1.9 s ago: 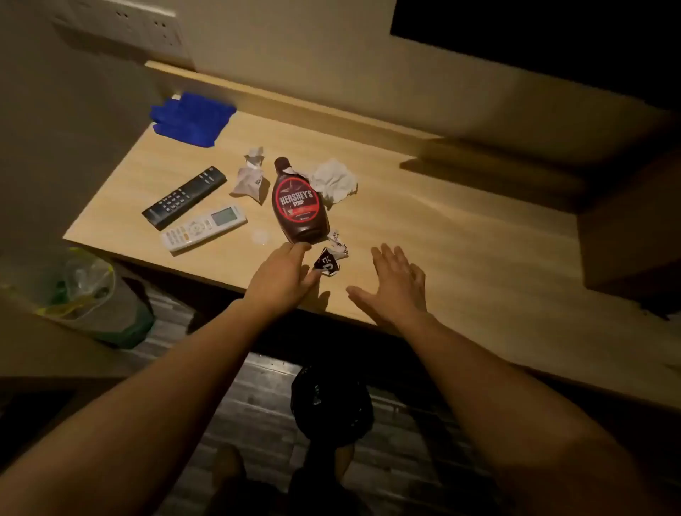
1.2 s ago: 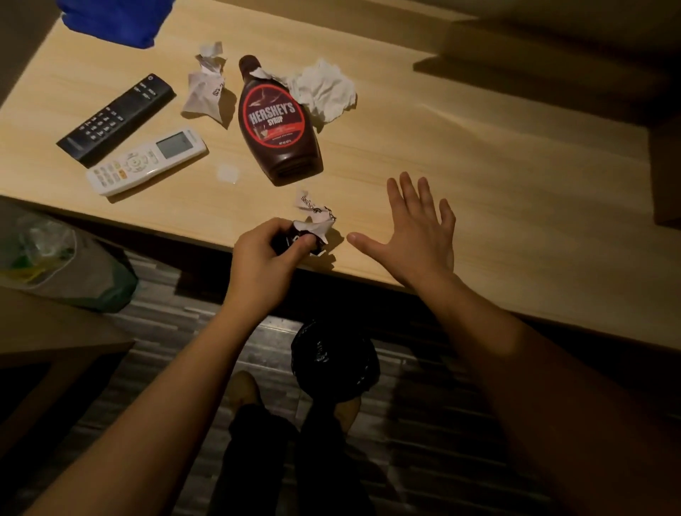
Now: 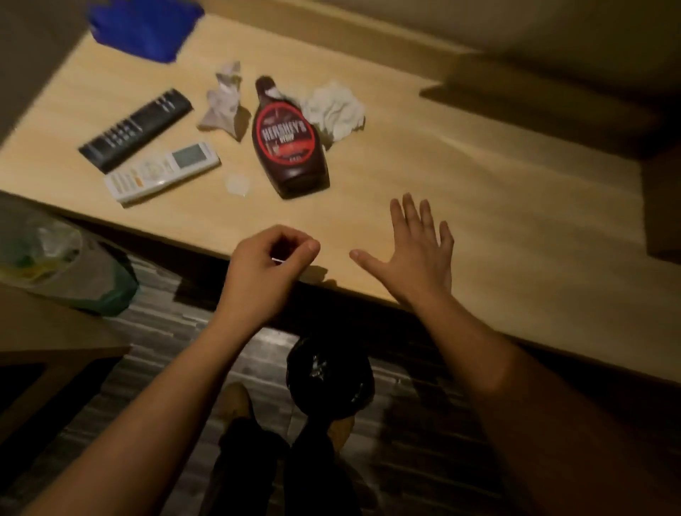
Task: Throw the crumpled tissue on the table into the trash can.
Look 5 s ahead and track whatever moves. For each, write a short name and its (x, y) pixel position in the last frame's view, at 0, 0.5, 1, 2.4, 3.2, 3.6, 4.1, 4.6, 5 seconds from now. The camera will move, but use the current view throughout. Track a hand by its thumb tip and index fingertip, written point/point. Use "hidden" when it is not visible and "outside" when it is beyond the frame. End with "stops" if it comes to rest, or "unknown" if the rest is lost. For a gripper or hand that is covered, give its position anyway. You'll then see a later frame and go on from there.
crumpled white tissue: (334, 111) (343, 108) (341, 153) (327, 366) stops
crumpled pinkish printed paper: (222, 103) (222, 103) (222, 103) (222, 103) (222, 103) (219, 107) (245, 129) (315, 362) (339, 376)
left hand: (312, 245)/(313, 249) (344, 129)/(339, 123) (347, 144)/(346, 141) (209, 227)/(181, 221) (263, 210)/(191, 179) (261, 209)/(191, 178) (261, 211)/(192, 181) stops
right hand: (353, 248)/(399, 199) (355, 245)/(399, 196) (354, 244)/(399, 197) (353, 247)/(397, 201) (240, 138)/(264, 97) (210, 126)/(219, 99) (238, 140)/(243, 121) (307, 375)/(319, 366) (335, 387)/(339, 384)

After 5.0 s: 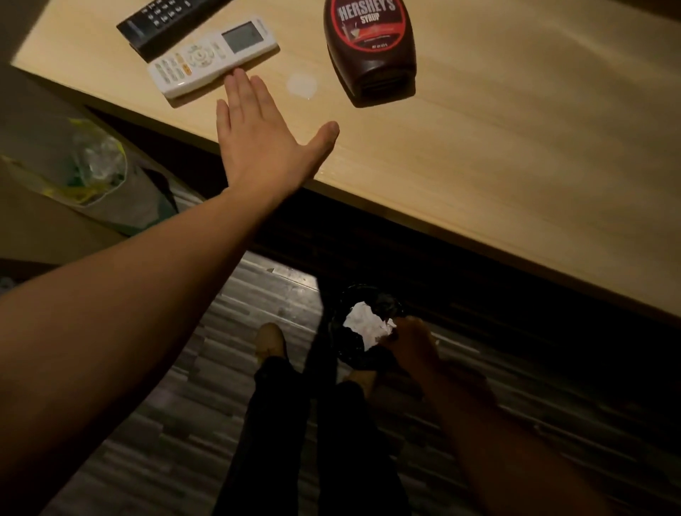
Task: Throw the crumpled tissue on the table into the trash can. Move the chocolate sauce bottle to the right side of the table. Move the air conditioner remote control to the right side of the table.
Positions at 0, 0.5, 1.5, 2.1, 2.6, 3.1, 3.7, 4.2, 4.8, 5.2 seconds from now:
Hershey's chocolate syrup bottle: (369, 23) (369, 23) (367, 12) (376, 10) outside outside outside stops
white air conditioner remote: (213, 57) (213, 57) (213, 57) (213, 57) (213, 57) (213, 57) (213, 57) (213, 57) (223, 67) (304, 60)
left hand: (331, 123)/(246, 75) (317, 121)/(247, 66) outside/(312, 24) (370, 9)/(351, 16) outside outside outside (231, 53)/(182, 16) (219, 89)/(188, 66) (316, 86)/(269, 83)
right hand: (383, 339)/(387, 337) (384, 291)/(392, 275) outside outside outside outside (638, 60)/outside (384, 132)/(449, 51) (354, 131)/(424, 64) (420, 131)/(499, 46)

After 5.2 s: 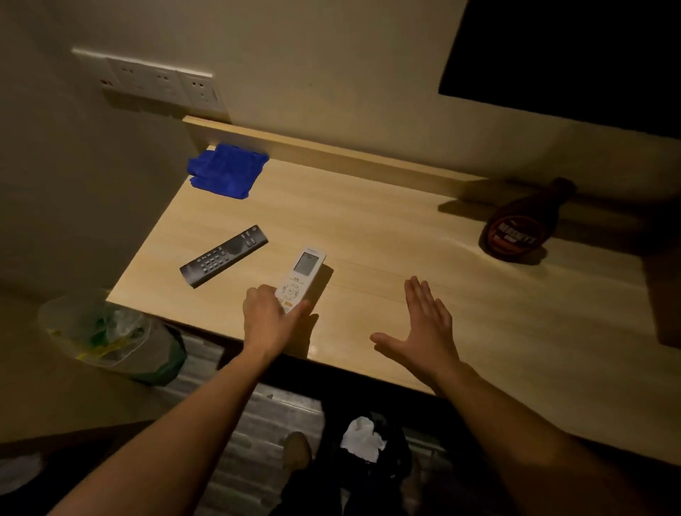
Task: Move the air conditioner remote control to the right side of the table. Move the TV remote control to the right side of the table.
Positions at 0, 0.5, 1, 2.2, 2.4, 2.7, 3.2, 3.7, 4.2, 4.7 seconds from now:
white air conditioner remote: (298, 283) (453, 291) (502, 293) stops
black TV remote: (223, 255) (223, 255) (223, 255) (223, 255) (224, 255) (229, 255) (302, 249) (450, 282) (470, 284) (474, 283)
left hand: (307, 303)/(277, 301) (479, 318)/(443, 307) (524, 307)/(489, 298) (243, 273)/(217, 263) (219, 272)/(184, 249) (214, 275)/(196, 261) (303, 277)/(286, 275) (462, 309)/(434, 307) (484, 315)/(455, 299) (361, 279)/(334, 274)
right hand: (372, 333)/(410, 277) (506, 356)/(561, 314) (517, 360)/(570, 324) (330, 312)/(370, 263) (325, 313)/(365, 266) (324, 312)/(365, 265) (370, 316)/(416, 261) (493, 359)/(552, 324) (501, 356)/(550, 324) (427, 309)/(469, 260)

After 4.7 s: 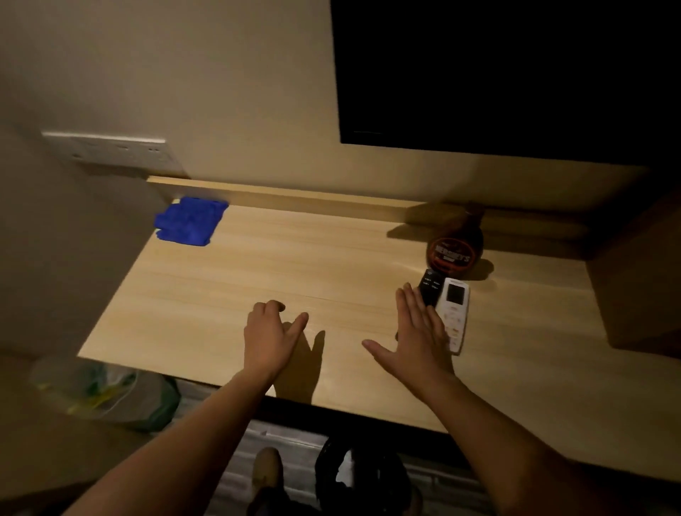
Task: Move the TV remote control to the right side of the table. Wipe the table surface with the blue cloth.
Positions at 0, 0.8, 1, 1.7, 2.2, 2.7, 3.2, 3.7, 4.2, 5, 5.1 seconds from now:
blue cloth: (190, 220) (197, 221) (202, 224) (169, 265) (131, 326) (164, 306) (215, 229) (221, 228) (216, 252) (182, 334) (179, 341)
left hand: (304, 313)/(282, 310) (200, 221)/(197, 204) (211, 218)/(210, 204) (181, 267)/(179, 244) (141, 326)/(142, 301) (148, 296)/(163, 286) (193, 246)/(187, 221) (177, 258)/(169, 235) (173, 256)/(171, 237) (171, 256)/(170, 238) (165, 257)/(167, 241)
right hand: (363, 336)/(402, 285) (244, 258)/(282, 232) (244, 260)/(284, 234) (243, 261)/(281, 234) (241, 264)/(280, 236) (243, 263)/(281, 234) (247, 261)/(282, 234) (188, 231)/(212, 210) (180, 261)/(211, 233) (153, 348)/(172, 314) (154, 355)/(168, 323)

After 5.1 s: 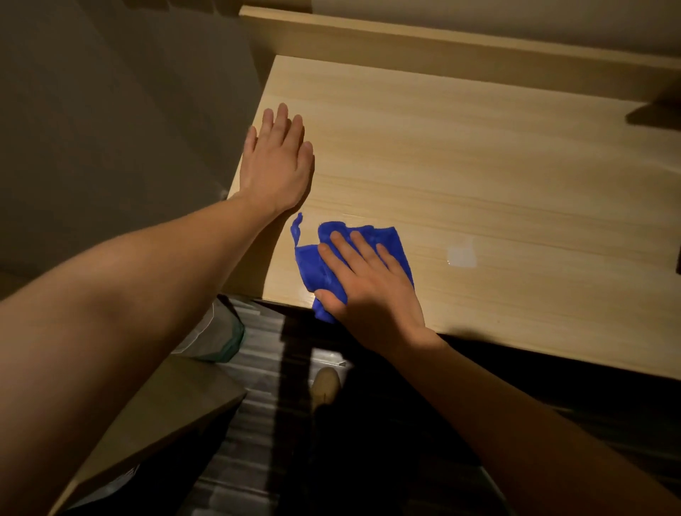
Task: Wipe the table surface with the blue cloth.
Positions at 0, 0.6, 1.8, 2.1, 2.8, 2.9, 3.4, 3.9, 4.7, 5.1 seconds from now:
blue cloth: (353, 268) (450, 165) (455, 172) (449, 223) (460, 321) (474, 323) (560, 138) (543, 113) (547, 225) (542, 298)
left hand: (305, 140)/(294, 117) (378, 185)/(356, 151) (379, 185)/(357, 149) (379, 186)/(358, 151) (375, 188)/(355, 155) (385, 197)/(364, 161) (451, 215)/(427, 175) (452, 213)/(429, 170) (453, 214)/(428, 176) (452, 216)/(426, 179)
right hand: (322, 287)/(327, 242) (451, 145)/(441, 171) (409, 201)/(426, 149) (402, 264)/(420, 196) (470, 343)/(443, 312) (483, 336)/(465, 309) (539, 139)/(541, 121) (526, 103)/(528, 88) (522, 236)/(525, 201) (524, 311)/(519, 275)

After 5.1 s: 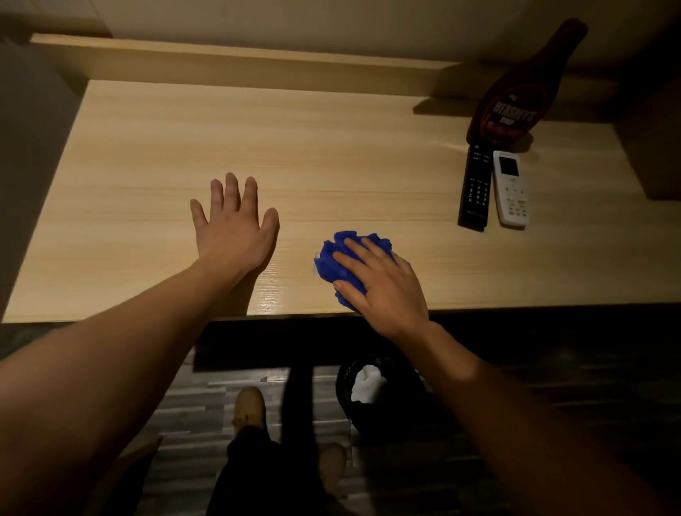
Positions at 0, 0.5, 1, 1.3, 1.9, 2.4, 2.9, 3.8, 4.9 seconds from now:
blue cloth: (354, 265) (389, 238) (395, 114) (403, 114) (408, 178) (407, 248) (372, 288) (75, 86) (139, 106)
left hand: (269, 207)/(247, 178) (331, 214)/(306, 181) (330, 212)/(307, 177) (331, 213)/(306, 177) (332, 214)/(307, 180) (329, 214)/(307, 184) (320, 256)/(299, 247) (59, 67)/(80, 56) (132, 111)/(134, 104)
right hand: (339, 278)/(337, 249) (385, 239)/(380, 220) (386, 113)/(388, 99) (379, 118)/(391, 97) (385, 183)/(397, 157) (392, 257)/(398, 226) (367, 301)/(357, 276) (62, 19)/outside (150, 123)/(163, 88)

